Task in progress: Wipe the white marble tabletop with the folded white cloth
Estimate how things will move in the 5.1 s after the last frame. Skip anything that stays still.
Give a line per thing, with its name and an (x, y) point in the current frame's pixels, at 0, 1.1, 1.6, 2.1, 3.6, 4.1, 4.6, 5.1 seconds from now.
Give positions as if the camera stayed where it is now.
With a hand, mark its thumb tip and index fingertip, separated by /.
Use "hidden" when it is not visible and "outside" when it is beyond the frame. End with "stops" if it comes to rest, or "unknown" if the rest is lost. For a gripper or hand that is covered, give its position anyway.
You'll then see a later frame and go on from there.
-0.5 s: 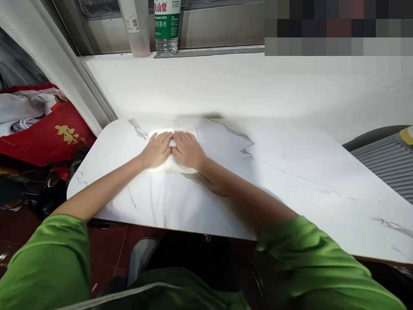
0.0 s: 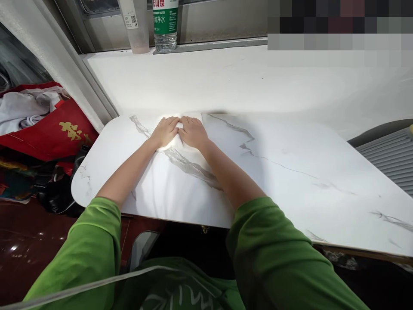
folded white cloth: (179, 132) (212, 143) (213, 127) (250, 192) (259, 139) (240, 194) (233, 133) (231, 126)
left hand: (176, 128)/(181, 121) (211, 137)/(213, 127) (212, 123)/(215, 115) (259, 191)/(254, 168) (263, 134)/(261, 123) (242, 193)/(245, 171) (233, 128)/(235, 118) (231, 122)/(233, 113)
right hand: (181, 128)/(177, 124) (217, 137)/(208, 129) (218, 123)/(211, 118) (264, 191)/(251, 170) (266, 135)/(256, 126) (249, 194)/(237, 173) (238, 128)/(231, 122) (236, 122)/(230, 118)

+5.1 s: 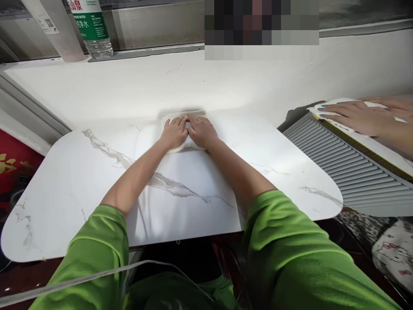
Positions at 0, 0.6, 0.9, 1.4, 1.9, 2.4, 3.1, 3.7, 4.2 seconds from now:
folded white cloth: (187, 131) (175, 211) (166, 195) (158, 135) (156, 155) (139, 211) (132, 139) (87, 198) (59, 190)
left hand: (185, 128)/(187, 118) (174, 211)/(178, 186) (163, 193)/(166, 173) (155, 132)/(160, 124) (153, 153)/(158, 140) (134, 210)/(139, 185) (126, 131)/(132, 125) (81, 192)/(91, 175) (54, 182)/(65, 168)
right hand: (190, 127)/(184, 123) (179, 209)/(170, 189) (168, 191)/(161, 177) (159, 131)/(155, 128) (158, 152)/(156, 141) (139, 211)/(135, 189) (131, 135)/(131, 127) (81, 200)/(88, 177) (53, 188)/(62, 169)

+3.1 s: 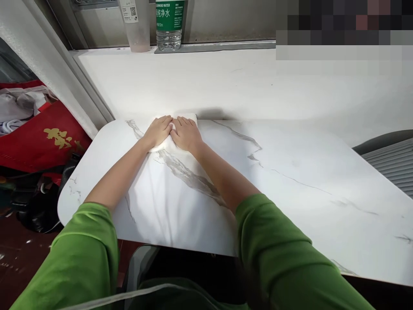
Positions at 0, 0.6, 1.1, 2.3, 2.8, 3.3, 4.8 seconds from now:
folded white cloth: (172, 133) (128, 184) (103, 171) (146, 217) (165, 139) (180, 155) (224, 155)
left hand: (170, 124)/(175, 119) (126, 177)/(134, 162) (101, 163)/(109, 150) (142, 210)/(147, 187) (163, 132)/(165, 125) (178, 148)/(180, 138) (226, 149)/(227, 138)
right hand: (173, 129)/(173, 121) (125, 185)/(131, 164) (100, 168)/(107, 152) (141, 220)/(145, 189) (166, 134)/(163, 128) (182, 152)/(179, 142) (232, 152)/(224, 140)

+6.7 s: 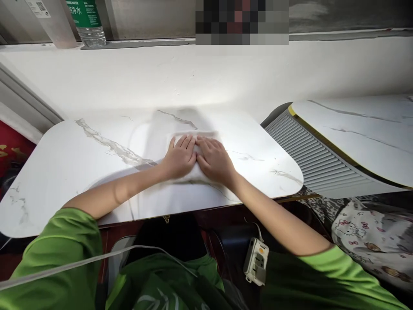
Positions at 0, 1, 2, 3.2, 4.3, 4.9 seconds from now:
folded white cloth: (196, 158) (176, 122) (136, 195) (133, 148) (120, 130) (84, 170)
left hand: (193, 153)/(194, 140) (174, 116)/(178, 110) (131, 193)/(138, 172) (130, 145)/(135, 134) (117, 126)/(123, 119) (79, 172)/(89, 156)
right hand: (198, 154)/(193, 143) (178, 117)/(174, 113) (134, 195)/(131, 176) (134, 146)/(133, 136) (120, 124)/(116, 121) (81, 171)/(85, 156)

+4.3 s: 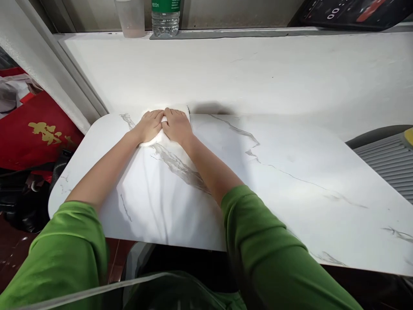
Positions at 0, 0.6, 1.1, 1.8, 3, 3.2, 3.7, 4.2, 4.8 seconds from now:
folded white cloth: (163, 127) (127, 168) (91, 177) (124, 130) (158, 136) (164, 126) (179, 155) (207, 211) (206, 128)
left hand: (163, 122)/(168, 115) (123, 170)/(132, 153) (89, 176)/(98, 159) (123, 126)/(130, 118) (156, 132)/(160, 121) (161, 121)/(168, 112) (179, 155)/(179, 139) (211, 207)/(211, 182) (206, 123)/(210, 114)
right hand: (166, 121)/(161, 117) (125, 169)/(129, 152) (88, 176)/(92, 160) (126, 125)/(126, 120) (161, 132)/(157, 127) (168, 121)/(163, 117) (183, 155)/(178, 142) (213, 209)/(203, 186) (211, 124)/(204, 119)

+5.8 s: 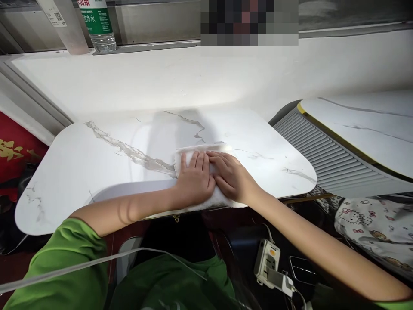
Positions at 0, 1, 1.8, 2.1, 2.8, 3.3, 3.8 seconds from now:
folded white cloth: (208, 177) (194, 127) (252, 163) (246, 134) (219, 125) (198, 185) (177, 135)
left hand: (211, 176)/(207, 157) (192, 122)/(190, 114) (256, 158)/(250, 143) (247, 130)/(243, 120) (218, 120)/(219, 112) (199, 185)/(197, 165) (174, 127)/(178, 121)
right hand: (214, 175)/(201, 159) (197, 123)/(190, 117) (259, 156)/(247, 149) (250, 130)/(240, 124) (221, 122)/(215, 115) (203, 183)/(193, 167) (178, 130)/(172, 126)

